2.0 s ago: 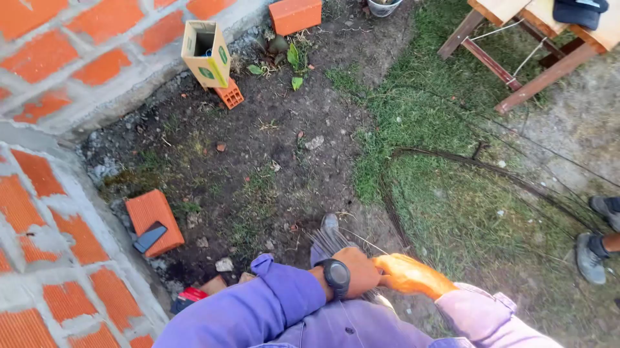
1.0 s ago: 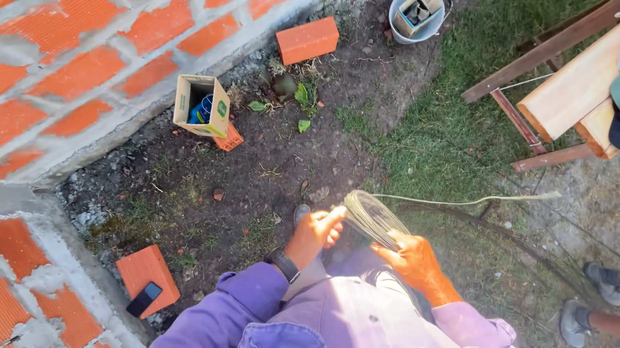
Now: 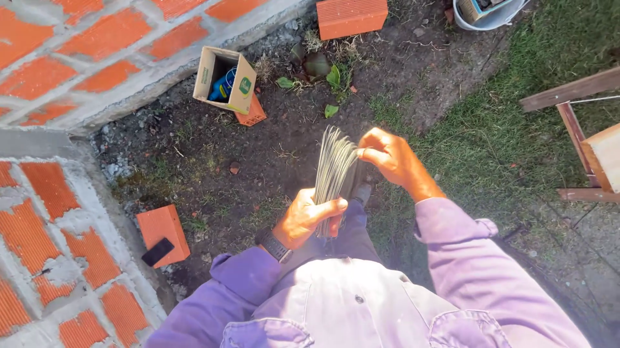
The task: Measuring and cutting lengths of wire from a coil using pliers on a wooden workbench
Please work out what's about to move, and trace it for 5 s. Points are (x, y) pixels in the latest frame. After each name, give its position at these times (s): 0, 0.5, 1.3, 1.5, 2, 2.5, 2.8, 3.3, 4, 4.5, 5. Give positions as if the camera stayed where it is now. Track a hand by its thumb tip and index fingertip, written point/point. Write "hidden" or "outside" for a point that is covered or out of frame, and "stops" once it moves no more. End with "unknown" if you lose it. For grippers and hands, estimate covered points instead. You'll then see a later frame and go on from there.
coil of grey wire: (335, 174) (314, 167) (258, 162) (238, 167) (204, 182) (204, 202) (220, 192) (325, 149) (393, 44) outside (358, 34)
left hand: (345, 203)/(339, 216) (335, 198)/(333, 191) (257, 156)/(251, 163) (232, 158)/(229, 165) (202, 167)/(194, 172) (203, 183)/(203, 183) (244, 174)/(226, 150) (371, 161)/(373, 167) (422, 52)/(416, 69) outside/(398, 6) (356, 7)/(358, 19)
right hand: (358, 154)/(358, 148) (366, 154)/(385, 157) (410, 202)/(444, 199) (456, 216)/(501, 213) (558, 246)/(600, 243) (534, 170)/(543, 174) (432, 101)/(452, 110) (409, 18)/(430, 28) (518, 53)/(515, 49) (484, 15)/(477, 36) (379, 29)/(378, 42)

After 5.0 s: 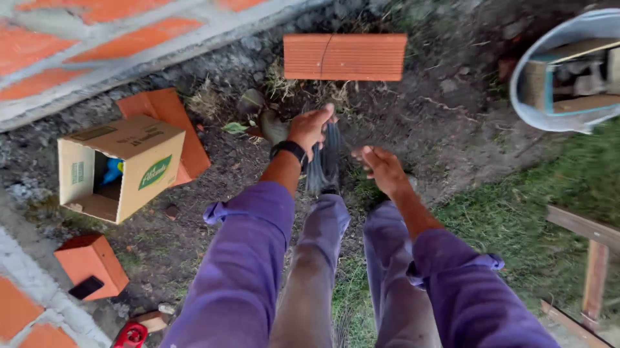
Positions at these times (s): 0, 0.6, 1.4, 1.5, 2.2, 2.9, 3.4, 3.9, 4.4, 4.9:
coil of grey wire: (325, 155) (320, 123) (322, 122) (322, 123) (354, 153) (534, 331) outside outside outside outside
left hand: (330, 106)/(332, 122) (327, 88)/(329, 102) (327, 89)/(329, 104) (327, 89)/(329, 106) (369, 157)/(364, 166) (521, 281)/(502, 290) outside outside outside outside
right hand: (364, 146)/(363, 148) (349, 122)/(345, 132) (347, 123)/(344, 134) (346, 121)/(344, 133) (409, 198)/(397, 204) outside outside outside outside unknown

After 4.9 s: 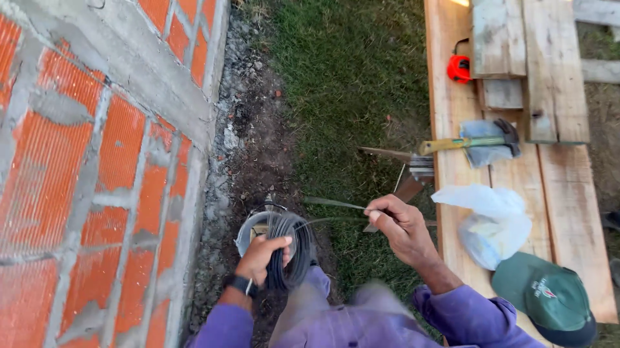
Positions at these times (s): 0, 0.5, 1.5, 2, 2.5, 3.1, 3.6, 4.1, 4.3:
coil of grey wire: (288, 251) (288, 161) (308, 63) outside outside (528, 7) stops
left hand: (291, 240)/(290, 241) (290, 140)/(293, 154) (315, 40)/(313, 35) outside outside outside outside outside outside
right hand: (373, 214)/(367, 214) (354, 93)/(349, 91) outside unknown

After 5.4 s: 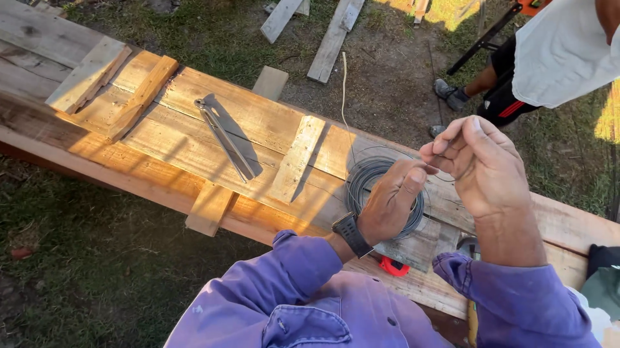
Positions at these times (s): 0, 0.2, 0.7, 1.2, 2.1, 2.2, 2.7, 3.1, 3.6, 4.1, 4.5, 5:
long-handled metal pliers: (224, 139) (224, 139) (224, 139) (224, 139) (224, 139) (224, 139) (224, 139) (224, 139) (221, 134) (205, 141) (327, 148) (449, 254)
left hand: (420, 172)/(435, 177) (433, 174)/(448, 184) (432, 177)/(421, 172) (413, 180)/(403, 177) (480, 323)/(469, 320) (493, 311)/(476, 300) (440, 232)/(446, 226) (404, 254)/(403, 246) (261, 139)/(230, 135) (220, 144)/(218, 144) (349, 180)/(341, 179) (426, 214)/(429, 220)
right hand: (469, 121)/(450, 138) (480, 112)/(463, 140) (427, 180)/(442, 203) (466, 234)/(466, 198) (527, 240)/(510, 209) (527, 250)/(506, 216) (506, 283)/(474, 250) (487, 259)/(463, 252) (430, 237)/(428, 210) (461, 231)/(441, 205) (470, 232)/(425, 201) (441, 237)/(437, 213)

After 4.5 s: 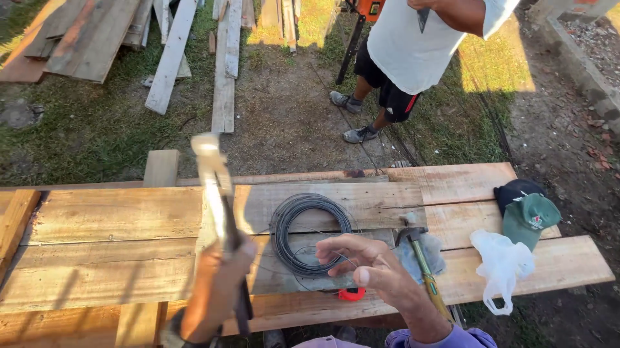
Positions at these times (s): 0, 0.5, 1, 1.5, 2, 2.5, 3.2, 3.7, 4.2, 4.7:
long-handled metal pliers: (225, 222) (373, 273) (392, 289) (377, 282) (364, 284) (363, 293) (398, 274) (382, 323) outside outside
cut length of wire: hidden hidden hidden hidden hidden (325, 251) (287, 258) (287, 267) (278, 308) (273, 332)
left hand: (251, 252)/(243, 255) (333, 253)/(341, 252) (332, 228)/(345, 230) (352, 249)/(356, 245) (350, 258)/(351, 255) (352, 266)/(350, 262) (316, 263)/(313, 270) (317, 275)/(317, 286) (309, 318)/(311, 324) (298, 343)/outside
right hand: (355, 274)/(319, 249) (353, 270)/(340, 248) (372, 281)/(363, 254) (357, 282)/(373, 306) (348, 285)/(358, 295) (352, 292)/(361, 298) (375, 275)/(373, 281) (384, 335)/(390, 347) outside outside

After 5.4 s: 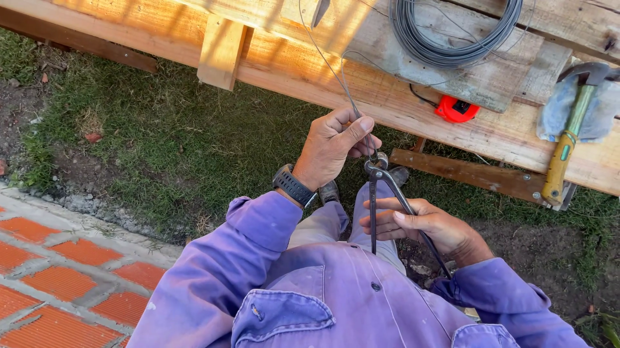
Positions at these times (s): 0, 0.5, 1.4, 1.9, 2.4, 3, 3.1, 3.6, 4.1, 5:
long-handled metal pliers: (390, 201) (381, 203) (379, 198) (378, 200) (374, 200) (375, 199) (379, 200) (461, 207) (613, 141) outside
cut length of wire: (349, 97) (345, 99) (347, 99) (345, 101) (342, 102) (340, 99) (340, 103) (348, 90) (359, 90) (441, 121)
left hand: (371, 118)/(369, 131) (365, 123)/(363, 134) (363, 116)/(362, 128) (359, 118)/(360, 129) (354, 116)/(354, 127) (355, 113)/(356, 126) (356, 112)/(357, 123) (363, 109)/(367, 119) (379, 116)/(385, 114) (447, 176)/(446, 181)
right hand: (393, 216)/(365, 203) (381, 210)/(360, 213) (376, 209)/(355, 212) (370, 208)/(355, 217) (363, 207)/(357, 223) (365, 205)/(363, 225) (369, 206)/(368, 225) (448, 220)/(445, 228) (586, 147)/(615, 140) (446, 116)/(429, 124)

